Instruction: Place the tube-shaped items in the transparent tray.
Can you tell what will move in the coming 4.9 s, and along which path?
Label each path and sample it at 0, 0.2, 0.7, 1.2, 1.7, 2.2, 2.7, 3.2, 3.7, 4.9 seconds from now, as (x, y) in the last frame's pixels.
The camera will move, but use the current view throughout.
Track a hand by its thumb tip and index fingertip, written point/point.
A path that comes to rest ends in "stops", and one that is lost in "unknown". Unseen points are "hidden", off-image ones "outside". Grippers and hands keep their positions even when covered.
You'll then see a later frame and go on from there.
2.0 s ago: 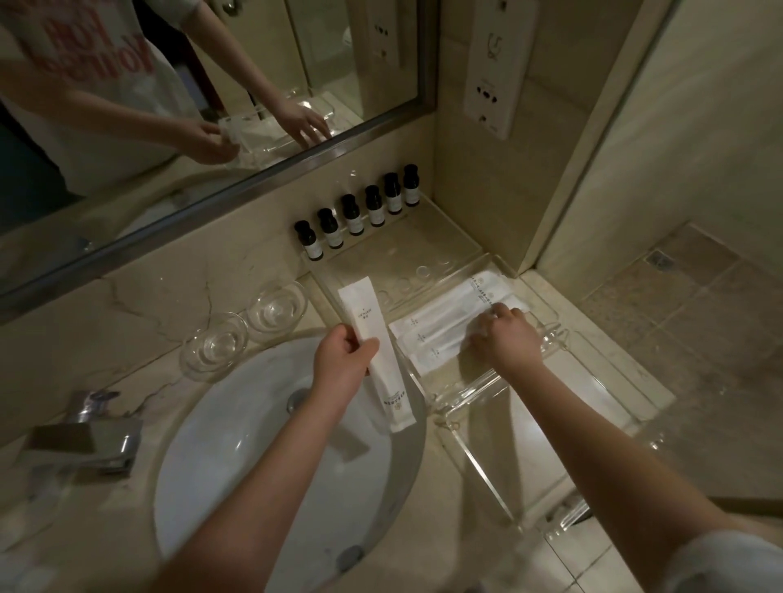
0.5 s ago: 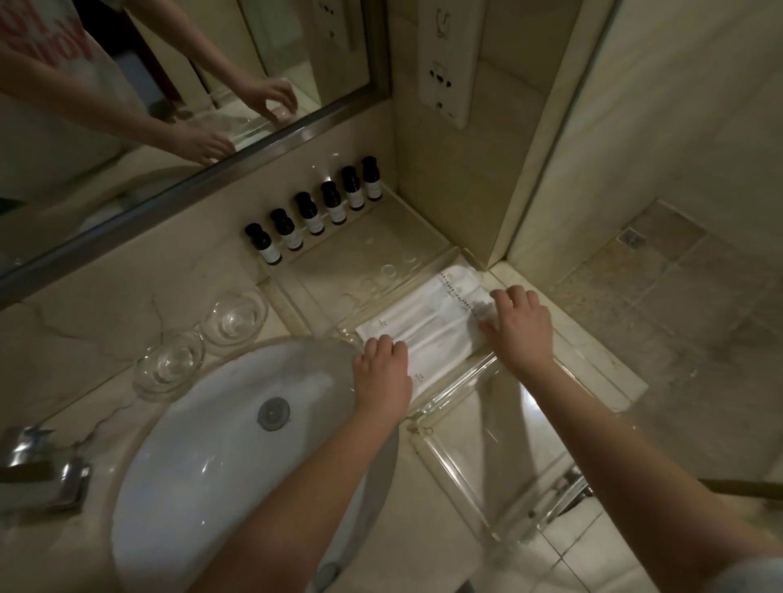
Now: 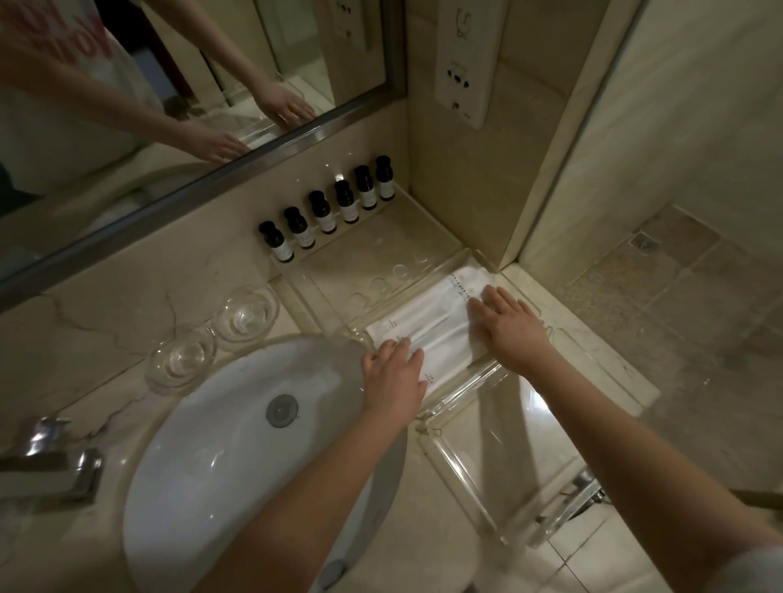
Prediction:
long white toiletry packet: hidden hidden hidden outside outside outside outside outside outside (520, 406)
long white toiletry packet: hidden hidden hidden outside outside outside outside outside outside (376, 434)
left hand: (424, 375)/(419, 343) (415, 363)/(408, 328) (224, 448)/(209, 418) outside outside outside outside outside outside (392, 422)/(392, 422)
right hand: (478, 320)/(471, 295) (461, 323)/(462, 286) (271, 427)/(272, 391) outside outside outside outside outside outside (519, 406)/(515, 403)

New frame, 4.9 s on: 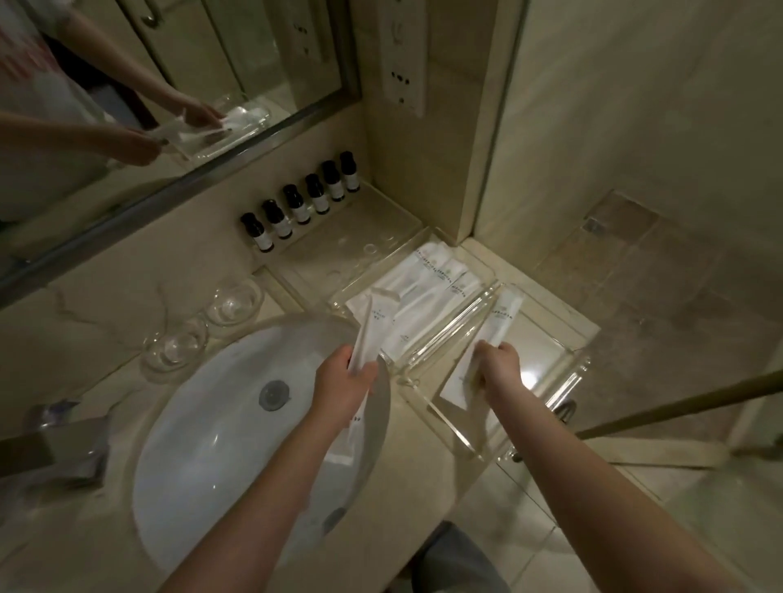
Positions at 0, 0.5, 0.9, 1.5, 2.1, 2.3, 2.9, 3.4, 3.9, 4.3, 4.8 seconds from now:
long white toiletry packet: (482, 346) (466, 344) stops
long white toiletry packet: (360, 373) (370, 374) (384, 360) (354, 323) (441, 362) (490, 344) (485, 355) (481, 355) (475, 366) stops
left hand: (373, 364)/(373, 364) (383, 366)/(381, 364) (403, 353)/(399, 351) (362, 314)/(367, 315) (450, 362)/(446, 370) (460, 378)/(455, 366) (455, 385)/(452, 374) (453, 419)/(452, 395) (426, 369)/(415, 352) (245, 434)/(234, 413) outside
right hand: (483, 347)/(480, 347) (477, 345)/(477, 359) (419, 295)/(419, 294) (415, 352)/(414, 353) (453, 295)/(457, 289) (522, 292)/(528, 290) (511, 326)/(531, 316) (499, 353)/(514, 324) (464, 338)/(475, 303) (303, 404)/(306, 370) outside

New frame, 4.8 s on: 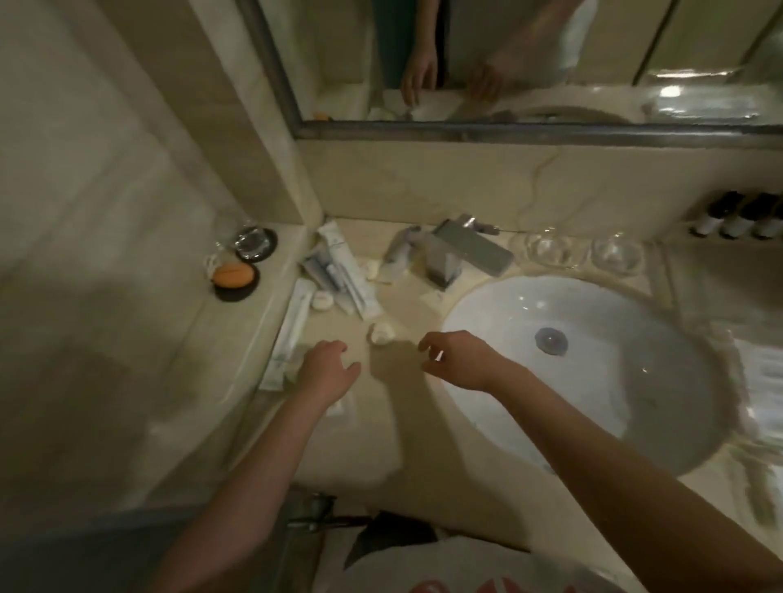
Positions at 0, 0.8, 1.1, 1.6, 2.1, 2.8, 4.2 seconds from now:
long white toiletry packet: (350, 269) (347, 262) (352, 264) (361, 255) (488, 268) outside outside
long white toiletry packet: (289, 333) (295, 319) (295, 319) (280, 297) (411, 279) (722, 406) outside
left hand: (360, 363)/(345, 347) (297, 333)/(287, 315) (294, 322)/(289, 318) (283, 300)/(273, 290) (418, 278)/(410, 268) (732, 413)/(728, 398) outside
right hand: (422, 364)/(420, 349) (360, 287)/(371, 283) (363, 280)/(372, 286) (373, 279)/(374, 277) (489, 318)/(488, 315) outside outside

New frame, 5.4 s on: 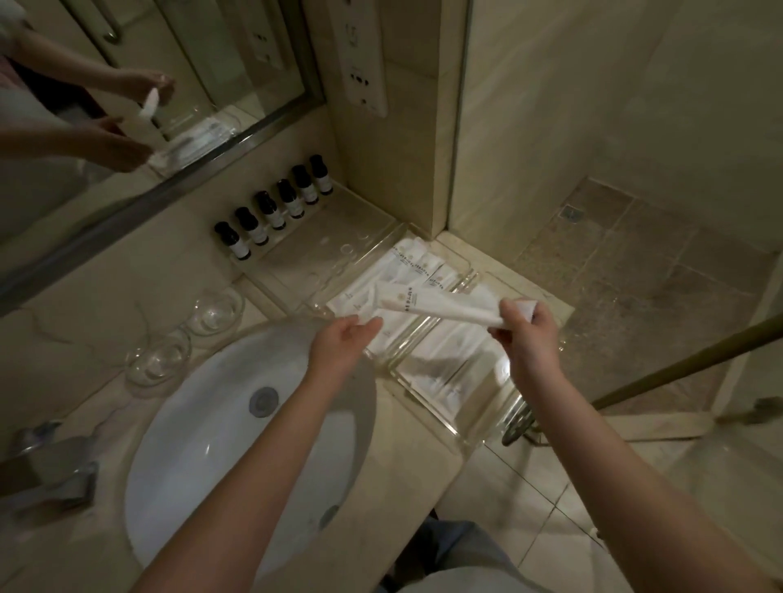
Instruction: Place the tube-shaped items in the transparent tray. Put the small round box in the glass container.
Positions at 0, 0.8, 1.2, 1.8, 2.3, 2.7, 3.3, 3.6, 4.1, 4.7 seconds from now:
long white toiletry packet: (450, 307) (502, 346) (505, 372) (501, 383) (487, 383) stops
left hand: (377, 318)/(363, 317) (504, 337)/(504, 339) (486, 394)/(482, 359) (487, 406)/(485, 372) (476, 399)/(474, 357) (456, 386)/(447, 348) (149, 514)/(136, 491) outside outside outside
right hand: (502, 302)/(505, 307) (501, 278)/(500, 266) (531, 317)/(537, 308) (506, 363)/(528, 330) (492, 344)/(495, 308) (471, 345)/(473, 307) (197, 480)/(184, 450) outside outside outside

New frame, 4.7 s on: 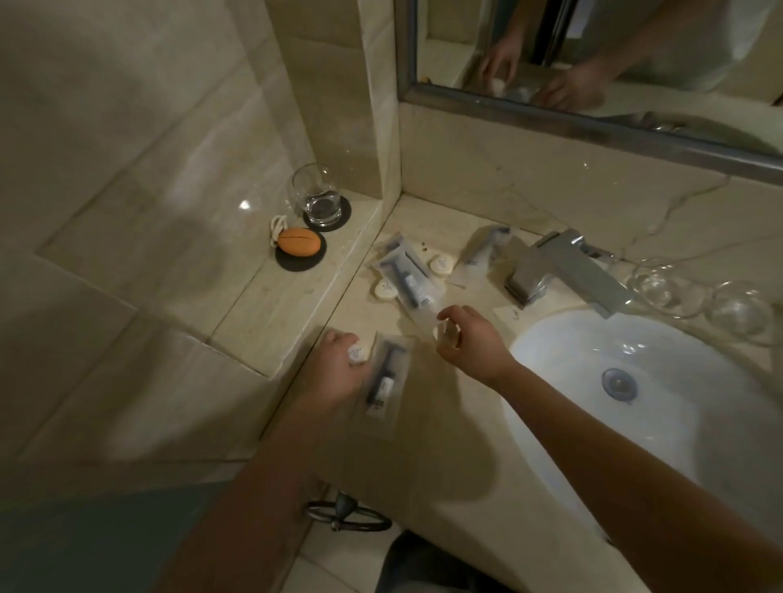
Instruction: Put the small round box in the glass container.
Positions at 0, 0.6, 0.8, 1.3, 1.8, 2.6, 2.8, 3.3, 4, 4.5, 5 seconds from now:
small round white box: (357, 353) (627, 340) (741, 347) (767, 311) (744, 310) (736, 310) stops
small round white box: (447, 331) (685, 360) (777, 375) outside (763, 321) (772, 321) stops
small round white box: (385, 290) (385, 290) (385, 290) (385, 290) (385, 290) (385, 290) (385, 290) (385, 290) (380, 284) (388, 288) (429, 282)
small round white box: (442, 264) (442, 264) (442, 264) (442, 264) (442, 264) (442, 264) (442, 264) (442, 264) (436, 261) (446, 265) (504, 277)
left hand: (368, 362)/(360, 336) (618, 355)/(606, 316) (723, 363)/(710, 324) (755, 323)/(744, 299) (741, 322)/(732, 298) (766, 310)/(753, 280) (744, 329)/(733, 301) (480, 347)/(465, 324) (392, 287)/(380, 276) (402, 286)/(395, 284) (439, 287)/(437, 272)
right hand: (438, 344)/(438, 318) (668, 377)/(686, 347) (765, 391)/(778, 362) outside (763, 344)/(775, 322) outside outside (562, 352)/(556, 332) (439, 263)/(433, 242) (442, 268)/(441, 254) (495, 291)/(501, 265)

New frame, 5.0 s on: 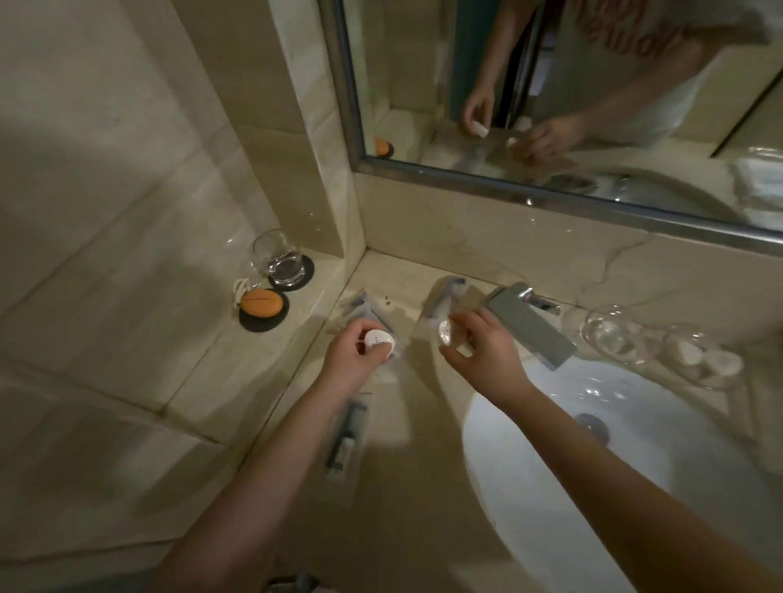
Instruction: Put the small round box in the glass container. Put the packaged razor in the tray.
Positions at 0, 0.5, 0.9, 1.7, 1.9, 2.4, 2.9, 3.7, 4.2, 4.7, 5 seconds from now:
small round white box: (378, 341) (570, 341) (622, 316) (609, 331) stops
small round white box: (451, 333) (649, 365) (673, 345) (633, 336) (631, 336) (640, 338) stops
packaged razor: (344, 446) (344, 446) hidden hidden hidden hidden hidden (351, 437) (335, 429) (336, 430) (355, 426)
packaged razor: (371, 335) (371, 335) (371, 335) (371, 335) (371, 335) (371, 335) (371, 335) (371, 335) (370, 330) (380, 326) (427, 357)
left hand: (388, 346)/(385, 331) (593, 359)/(584, 331) (625, 335)/(627, 310) (609, 337)/(609, 320) (608, 337)/(609, 319) (628, 321)/(615, 292) (535, 326)/(525, 296) (365, 441)/(336, 420) (352, 422)/(331, 424) (347, 419)/(332, 418) (368, 416)/(357, 408)
right hand: (443, 348)/(447, 321) (633, 382)/(654, 351) (664, 351)/(674, 335) (626, 362)/(643, 344) (627, 358)/(645, 340) (661, 329)/(672, 304) (595, 351)/(596, 320) (399, 397)/(399, 367) (359, 350)/(379, 322) (370, 338)/(385, 332) (404, 356)/(421, 355)

